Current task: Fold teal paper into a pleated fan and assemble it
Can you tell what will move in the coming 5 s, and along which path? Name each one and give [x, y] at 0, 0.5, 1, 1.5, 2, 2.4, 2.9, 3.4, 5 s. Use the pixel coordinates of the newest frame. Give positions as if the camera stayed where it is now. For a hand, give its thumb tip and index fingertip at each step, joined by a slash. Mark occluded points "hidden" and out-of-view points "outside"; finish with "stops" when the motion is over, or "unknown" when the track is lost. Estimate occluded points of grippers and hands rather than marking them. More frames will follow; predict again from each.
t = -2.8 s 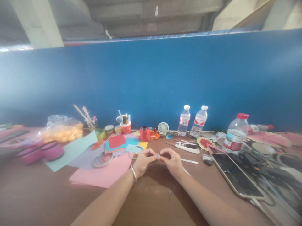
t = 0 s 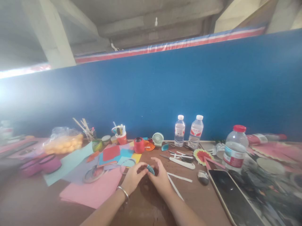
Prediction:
teal pleated paper fan: [151, 169] [145, 167] [145, 168] [145, 175] stops
left hand: [147, 170]/[149, 166] [142, 166]/[141, 162] [140, 168]/[140, 165] [134, 149]/[135, 147] [140, 146]/[137, 137] [138, 148]/[137, 141] [135, 146]/[136, 143] [137, 145]/[139, 144] [134, 148]/[134, 151]
right hand: [150, 172]/[152, 159] [151, 170]/[152, 160] [156, 165]/[154, 161] stops

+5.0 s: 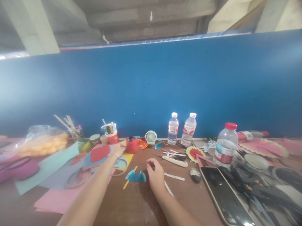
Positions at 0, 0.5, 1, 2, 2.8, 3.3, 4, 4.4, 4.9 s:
strand of red thread: hidden hidden hidden hidden hidden [127, 138] [129, 126] [131, 126] [156, 118]

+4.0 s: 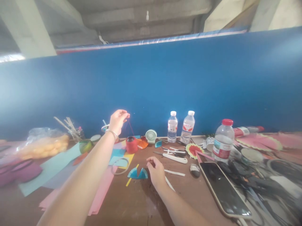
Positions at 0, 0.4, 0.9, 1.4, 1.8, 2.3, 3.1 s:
strand of red thread: [130, 126] [132, 125] [156, 117] [131, 119] [118, 125] [113, 123] [139, 102]
left hand: [127, 114]/[126, 113] [135, 111]/[133, 110] [157, 110]/[154, 109] [125, 100]/[122, 99] [105, 107]/[102, 106] [105, 112]/[103, 110] [135, 98]/[133, 96]

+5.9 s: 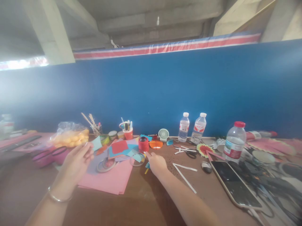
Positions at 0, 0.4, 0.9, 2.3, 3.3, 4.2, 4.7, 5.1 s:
strand of red thread: hidden [119, 139] [123, 138] hidden hidden [157, 157] [159, 156] [155, 160]
white utility knife: [146, 154] [145, 154] [145, 153] [169, 154] [183, 164] stops
right hand: [152, 160]/[146, 152] [151, 159]/[145, 152] [150, 159]/[145, 152] [174, 154]/[171, 154] [189, 158]/[187, 158] [159, 158]/[159, 163] [166, 156]/[163, 152] [156, 163]/[155, 163]

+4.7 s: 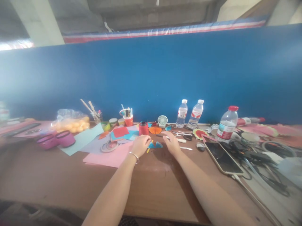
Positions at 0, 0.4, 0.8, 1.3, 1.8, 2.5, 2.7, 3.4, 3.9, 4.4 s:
teal pleated paper fan: [155, 146] [155, 146] [155, 146] [157, 144] [153, 133] [151, 135] [150, 135] [156, 146] [155, 139] [157, 140]
strand of red thread: [158, 137] [154, 141] [155, 136] [161, 136] [161, 137] [160, 135] [159, 135] [151, 141] [154, 141] [156, 142]
left hand: [151, 140]/[151, 142] [154, 142]/[153, 144] [147, 139]/[147, 141] [154, 148]/[154, 147] [150, 136]/[150, 135] [149, 138]/[150, 136] [149, 139]/[150, 137] [155, 144]/[156, 146] [153, 141]/[153, 141] [154, 141]/[154, 141]
right hand: [164, 137]/[161, 134] [155, 143]/[154, 144] [164, 139]/[162, 141] [168, 136]/[167, 138] [166, 136]/[164, 138] [164, 137]/[162, 139] [163, 137]/[162, 139] [155, 140]/[153, 141] [157, 141]/[156, 143] [156, 142]/[156, 144]

